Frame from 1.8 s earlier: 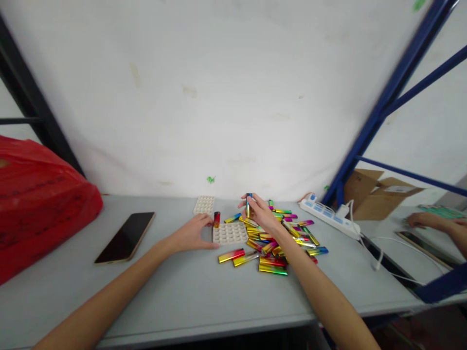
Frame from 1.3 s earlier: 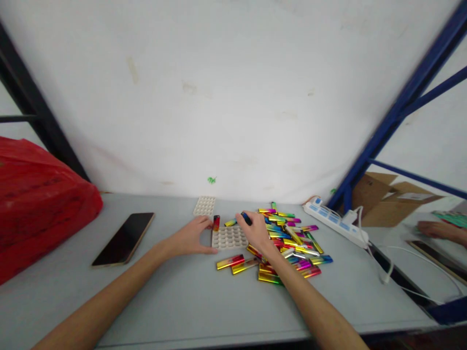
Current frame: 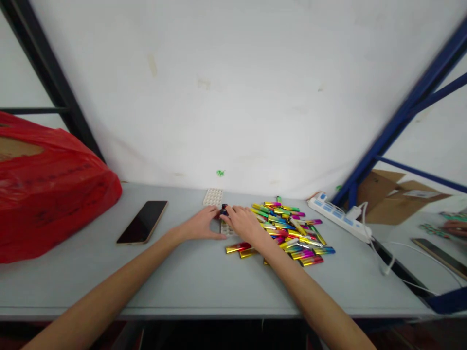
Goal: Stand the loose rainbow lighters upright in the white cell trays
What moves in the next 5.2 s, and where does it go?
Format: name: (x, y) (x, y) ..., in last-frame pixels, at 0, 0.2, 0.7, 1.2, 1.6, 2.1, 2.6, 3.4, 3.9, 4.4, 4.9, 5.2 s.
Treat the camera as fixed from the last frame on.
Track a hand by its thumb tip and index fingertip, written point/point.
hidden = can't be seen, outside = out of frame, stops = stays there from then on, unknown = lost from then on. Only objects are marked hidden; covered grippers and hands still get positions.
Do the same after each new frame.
green and gold lighter: (258, 207) (258, 207) (260, 207) (259, 197) (250, 206) (241, 216) (239, 214) (228, 218) stops
magenta and gold lighter: hidden hidden hidden hidden hidden hidden hidden (273, 206) (273, 206) (271, 206) (258, 201) (252, 207)
right hand: (221, 217)/(225, 213) (221, 218)/(229, 216) (265, 212)/(263, 207) (259, 197)/(259, 198) (250, 197)/(247, 200) (238, 203)/(242, 222) (239, 201)/(231, 216) (225, 215)/(232, 219) (231, 214)/(234, 215) (271, 206)/(268, 204) (252, 198)/(254, 202) (248, 199)/(246, 207)

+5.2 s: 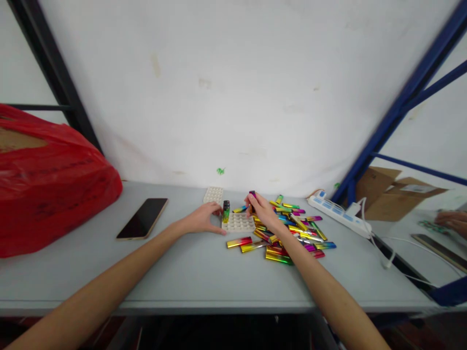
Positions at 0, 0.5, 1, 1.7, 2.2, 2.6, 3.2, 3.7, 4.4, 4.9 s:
magenta and gold lighter: (252, 201) (251, 208) (236, 208) (230, 217) (226, 219) stops
red and gold lighter: (239, 242) (239, 242) (239, 242) (239, 242) (239, 242) (238, 243) (243, 212) (246, 210) (243, 212) (234, 212)
right hand: (248, 194)/(246, 203) (248, 195)/(252, 213) (233, 206)/(235, 213) (227, 216)/(231, 216) (221, 218)/(229, 217) (233, 248)/(238, 240) (237, 210)/(237, 218) (238, 201)/(236, 210) (241, 201)/(244, 217) (230, 211)/(233, 216)

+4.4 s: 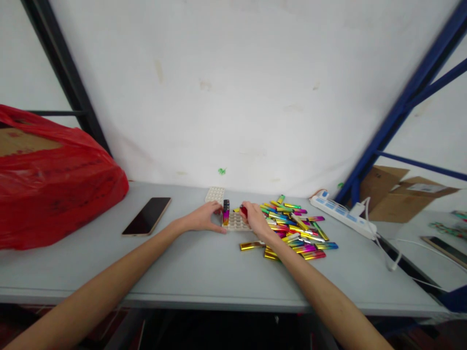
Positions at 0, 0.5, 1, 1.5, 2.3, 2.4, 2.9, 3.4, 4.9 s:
red and gold lighter: (244, 211) (234, 211) (230, 219) (229, 219) (228, 220) (228, 220) (227, 220) (227, 220) (224, 224)
silver and gold lighter: (252, 246) (252, 246) (252, 246) (252, 246) (252, 246) (252, 246) (252, 246) (249, 246) (247, 205)
right hand: (241, 200)/(245, 217) (230, 209)/(234, 215) (228, 217)/(232, 219) (228, 219)/(233, 218) (227, 217)/(232, 217) (227, 218)/(231, 217) (226, 223)/(231, 225) (245, 251)/(242, 244) (240, 202)/(248, 215)

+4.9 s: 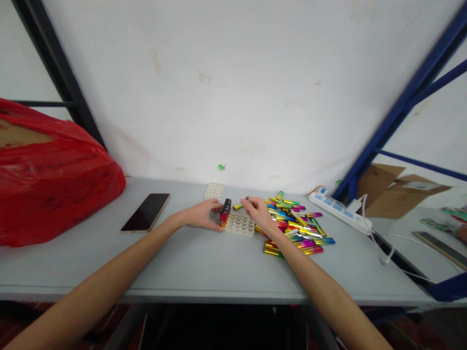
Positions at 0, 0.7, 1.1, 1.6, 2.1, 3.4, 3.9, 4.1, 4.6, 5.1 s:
silver and gold lighter: (247, 201) (240, 208) (237, 208) (234, 208) stops
blue and gold lighter: (239, 206) hidden hidden hidden (244, 209) (253, 197) (253, 202) (252, 203) (246, 201) (237, 205)
right hand: (240, 199)/(248, 211) (235, 201)/(240, 210) (231, 206)/(239, 212) (240, 205)/(236, 205) (246, 211)/(242, 208) (252, 186)/(251, 200) (251, 189)/(252, 207) (250, 189)/(251, 208) (246, 193)/(240, 203) (234, 202)/(240, 210)

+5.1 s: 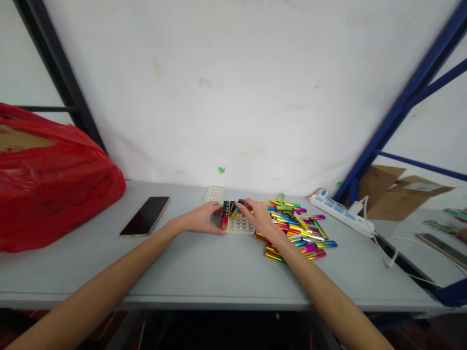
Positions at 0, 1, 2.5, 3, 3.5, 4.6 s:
green and gold lighter: (280, 198) (280, 198) (272, 194) (255, 200) (250, 206) (243, 206)
right hand: (235, 204)/(240, 213) (270, 203)/(271, 205) (272, 195)/(269, 185) (251, 196)/(251, 194) (240, 202)/(250, 214) (238, 202)/(242, 211)

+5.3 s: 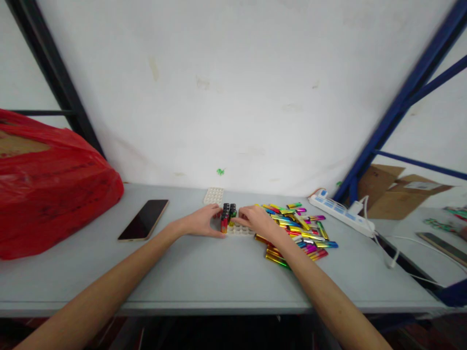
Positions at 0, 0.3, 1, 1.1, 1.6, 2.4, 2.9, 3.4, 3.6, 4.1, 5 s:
green and gold lighter: (294, 205) (294, 205) (288, 202) (283, 197) (261, 205) (253, 207) (237, 220) (232, 221) stops
red and gold lighter: hidden hidden hidden hidden hidden hidden hidden (278, 207) (278, 207) (277, 205) (257, 203)
right hand: (229, 220)/(241, 224) (266, 203)/(265, 204) (285, 207)/(283, 205) (282, 197)/(279, 198) (254, 195)/(256, 206) (243, 202)/(251, 214) (231, 214)/(241, 223) (227, 224)/(238, 226) (245, 206)/(250, 214) (275, 208)/(271, 209) (259, 192)/(256, 193)

